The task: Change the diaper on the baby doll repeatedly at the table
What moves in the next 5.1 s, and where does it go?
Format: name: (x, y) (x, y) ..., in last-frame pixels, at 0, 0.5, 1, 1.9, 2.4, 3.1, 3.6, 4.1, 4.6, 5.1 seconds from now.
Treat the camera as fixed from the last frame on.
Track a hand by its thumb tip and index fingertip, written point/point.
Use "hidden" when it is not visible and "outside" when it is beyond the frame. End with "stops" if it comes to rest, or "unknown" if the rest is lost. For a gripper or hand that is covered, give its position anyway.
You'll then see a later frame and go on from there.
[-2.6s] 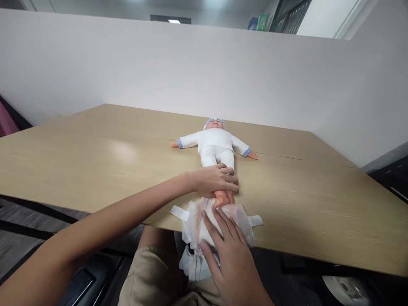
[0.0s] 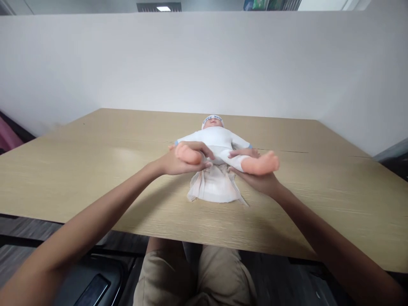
white diaper with orange waistband: (215, 184) (215, 184) (215, 184) (215, 177) (216, 149) (215, 155) (218, 162) stops
left hand: (212, 166)/(212, 161) (184, 192)/(201, 184) (184, 187)/(202, 188) (201, 173)/(199, 178) (208, 130)/(203, 136) (206, 138)/(200, 145) (224, 140)/(224, 140) (235, 155)/(231, 147) stops
right hand: (231, 165)/(227, 150) (240, 183)/(232, 186) (244, 186)/(231, 188) (235, 179)/(232, 181) (229, 136)/(230, 141) (229, 141)/(231, 146) (239, 158)/(244, 160) (238, 160)/(247, 162) (244, 150)/(251, 158) (226, 141)/(232, 149)

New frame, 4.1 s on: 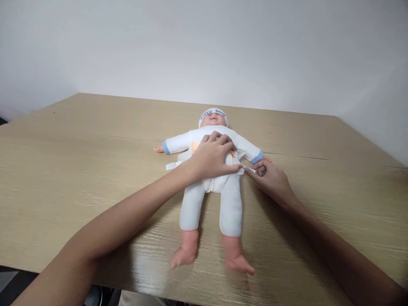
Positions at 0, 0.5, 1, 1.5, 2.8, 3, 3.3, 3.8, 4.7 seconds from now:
white diaper with orange waistband: (215, 175) (216, 175) (215, 175) (215, 176) (215, 176) (215, 177) (215, 176) (216, 176) (206, 166)
left hand: (240, 166)/(236, 153) (241, 169)/(235, 151) (239, 167)/(235, 153) (238, 166)/(237, 145) (241, 168)/(233, 153) (241, 168)/(232, 154) (241, 168)/(232, 153) (239, 164)/(240, 142) (195, 153)/(191, 155)
right hand: (243, 168)/(254, 170) (253, 159)/(261, 169) (229, 147)/(237, 156) (235, 145)/(239, 155) (234, 148)/(236, 156) (234, 148)/(235, 158) (234, 150)/(232, 154) (237, 171)/(228, 152) (199, 147)/(199, 141)

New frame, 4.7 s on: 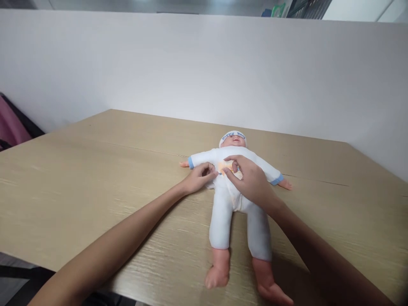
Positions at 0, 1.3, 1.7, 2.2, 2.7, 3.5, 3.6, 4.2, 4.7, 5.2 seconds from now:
white diaper with orange waistband: (232, 185) (229, 185) (236, 191) (237, 192) (237, 190) (244, 188) (244, 188) (237, 183) stops
left hand: (220, 171)/(214, 173) (206, 169)/(194, 176) (227, 167)/(218, 173) (227, 159)/(226, 169) (226, 161)/(219, 164) (233, 220)/(237, 218) (234, 240)/(237, 237) (231, 203)/(222, 205) (230, 198)/(224, 201) (230, 198)/(228, 200)
right hand: (226, 167)/(225, 161) (218, 175)/(221, 159) (215, 175)/(219, 154) (221, 168)/(220, 155) (228, 163)/(221, 157) (245, 210)/(242, 213) (248, 231)/(244, 235) (241, 209)/(240, 206) (241, 207)/(241, 202) (239, 208)/(242, 199)

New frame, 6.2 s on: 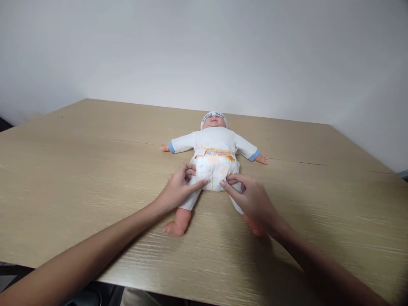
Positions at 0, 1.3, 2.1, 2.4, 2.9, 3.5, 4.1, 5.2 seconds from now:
baby doll in white outfit: (215, 156) (215, 156) (215, 156) (215, 156) (215, 156) (223, 169) hidden outside
white diaper with orange waistband: (215, 170) (215, 170) (215, 169) (215, 169) (216, 169) (216, 169) (216, 169) outside
left hand: (207, 180)/(199, 171) (211, 180)/(212, 174) (203, 169)/(201, 173) (201, 172)/(199, 172) (189, 151)/(184, 140) (196, 158)/(185, 158) unknown
right hand: (223, 180)/(223, 183) (222, 182)/(226, 187) (227, 180)/(230, 184) (227, 182)/(230, 183) (245, 156)/(248, 150) (241, 156)/(239, 151) outside outside

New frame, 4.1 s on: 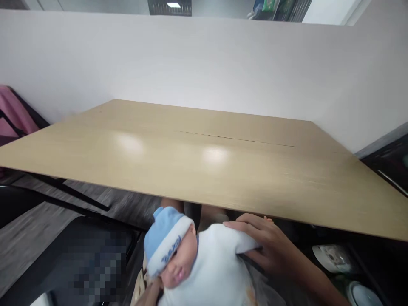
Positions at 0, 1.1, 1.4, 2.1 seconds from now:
baby doll in white outfit: (214, 272) (220, 284) (224, 290) (222, 287)
white diaper with orange waistband: (258, 293) (234, 289) (235, 288) outside
right hand: (240, 243)/(225, 225) (227, 249)/(225, 250) (235, 235)/(232, 235) (248, 268)/(251, 285)

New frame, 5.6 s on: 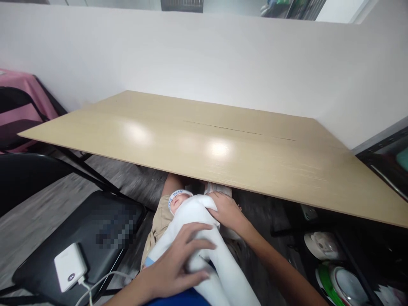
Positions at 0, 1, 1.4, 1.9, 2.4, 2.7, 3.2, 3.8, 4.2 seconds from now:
baby doll in white outfit: (201, 240) (217, 225) (225, 190) (222, 162) (222, 144) (224, 138) (225, 135) stops
left hand: (205, 272)/(212, 246) (184, 204)/(189, 181) (199, 167)/(196, 162) (202, 146)/(193, 146) (206, 133)/(198, 133) (208, 129)/(200, 127) (203, 127)/(199, 122) (196, 126)/(194, 120) (195, 126)/(195, 121)
right hand: (208, 206)/(207, 200) (249, 194)/(247, 194) (253, 178)/(255, 176) (245, 154)/(246, 154) (241, 140)/(242, 137) (240, 133)/(245, 130) (242, 132)/(245, 131) (247, 135)/(248, 132) (247, 135)/(248, 133)

